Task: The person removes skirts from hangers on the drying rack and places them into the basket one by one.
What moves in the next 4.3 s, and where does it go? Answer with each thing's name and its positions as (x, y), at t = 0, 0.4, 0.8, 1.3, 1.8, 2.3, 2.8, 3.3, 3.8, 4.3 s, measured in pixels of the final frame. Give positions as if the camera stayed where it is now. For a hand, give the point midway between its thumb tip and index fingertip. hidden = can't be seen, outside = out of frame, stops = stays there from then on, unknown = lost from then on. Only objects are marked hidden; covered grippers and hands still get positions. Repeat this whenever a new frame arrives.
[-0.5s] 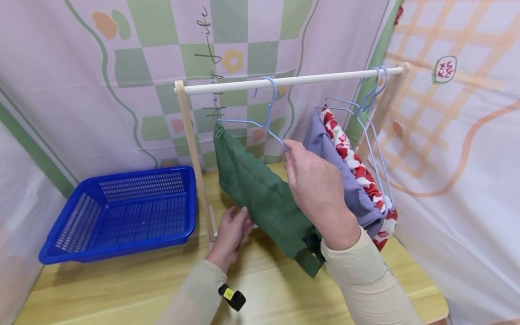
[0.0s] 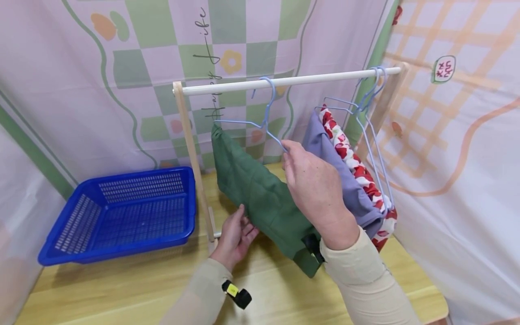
green skirt: (262, 199) (261, 200) (260, 201) (259, 201) (257, 203) (256, 205) (255, 206) (255, 208) (255, 211) (256, 213)
light blue wire hanger: (270, 135) (270, 135) (270, 134) (271, 134) (272, 134) (277, 133) (280, 132) stops
left hand: (257, 207) (253, 201) (249, 197) (244, 196) (239, 198) (237, 198) (239, 202) (241, 211) (241, 219) (239, 222)

